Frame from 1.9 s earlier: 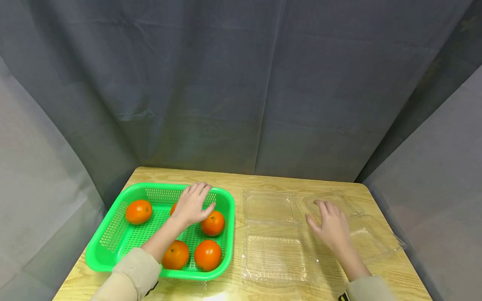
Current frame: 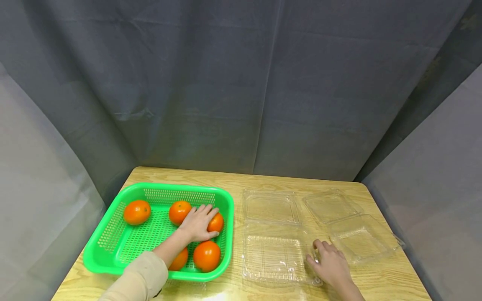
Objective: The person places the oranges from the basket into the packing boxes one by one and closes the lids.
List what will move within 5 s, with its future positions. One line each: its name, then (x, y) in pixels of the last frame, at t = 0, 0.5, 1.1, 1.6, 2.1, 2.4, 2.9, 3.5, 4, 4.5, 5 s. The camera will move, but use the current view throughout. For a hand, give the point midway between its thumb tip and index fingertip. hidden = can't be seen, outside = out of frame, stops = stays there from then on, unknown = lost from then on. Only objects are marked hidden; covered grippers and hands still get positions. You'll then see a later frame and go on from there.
orange: (212, 223) (213, 223) (212, 222) (213, 214) (217, 207) (224, 206) (243, 212) (266, 224) (280, 237) (288, 242) (291, 245)
left hand: (227, 219) (227, 219) (226, 217) (225, 210) (229, 203) (235, 203) (255, 210) (276, 223) (290, 236) (300, 241) (303, 244)

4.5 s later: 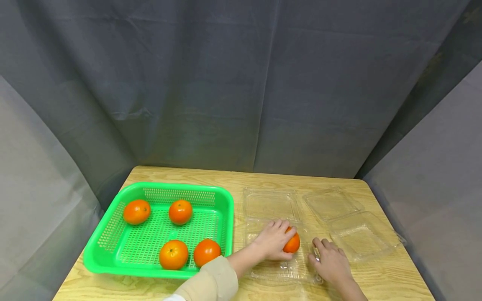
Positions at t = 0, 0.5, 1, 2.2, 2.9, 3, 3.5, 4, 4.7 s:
left hand: (300, 240) (303, 242) (308, 243) (309, 243) (310, 240) (308, 239) (289, 231) (262, 229) (230, 234)

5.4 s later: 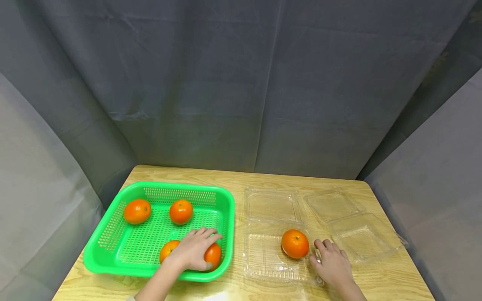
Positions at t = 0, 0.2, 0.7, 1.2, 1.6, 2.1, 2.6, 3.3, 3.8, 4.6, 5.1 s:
orange: (209, 255) (209, 254) (209, 255) (209, 254) (210, 248) (210, 237) (215, 228) (244, 228) (262, 241) (275, 258) (281, 261)
left hand: (225, 247) (224, 250) (224, 251) (224, 251) (225, 247) (225, 235) (230, 226) (258, 227) (276, 241) (289, 256) (293, 257)

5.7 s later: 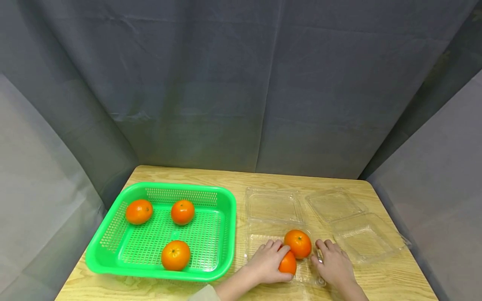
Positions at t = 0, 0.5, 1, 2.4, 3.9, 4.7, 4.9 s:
left hand: (297, 258) (297, 258) (297, 258) (234, 227) (194, 245) stops

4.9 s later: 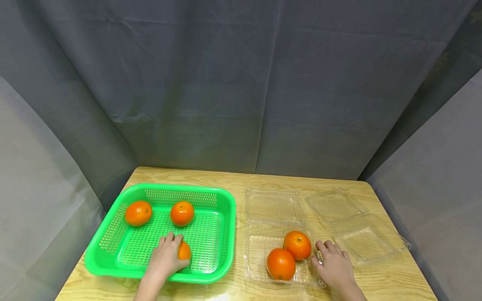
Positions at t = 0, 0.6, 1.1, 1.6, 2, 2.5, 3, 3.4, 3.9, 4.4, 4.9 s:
orange: (178, 253) (188, 239) (205, 230) (225, 224) (240, 222) (257, 225) (260, 230) (261, 234) (261, 238) stops
left hand: (195, 246) (202, 233) (218, 226) (237, 222) (252, 221) (269, 225) (274, 230) (275, 234) (276, 238) (276, 240) (276, 241)

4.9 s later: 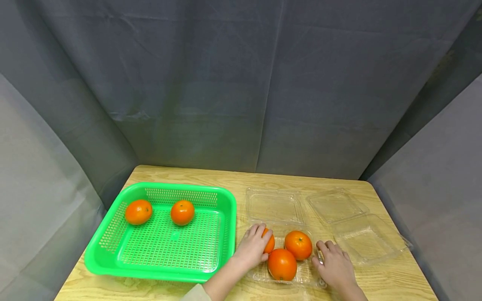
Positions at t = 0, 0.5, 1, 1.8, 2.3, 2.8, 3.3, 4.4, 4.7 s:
left hand: (277, 241) (277, 240) (276, 222) (267, 193) (261, 193) (258, 197) (258, 197) (265, 183) (267, 180)

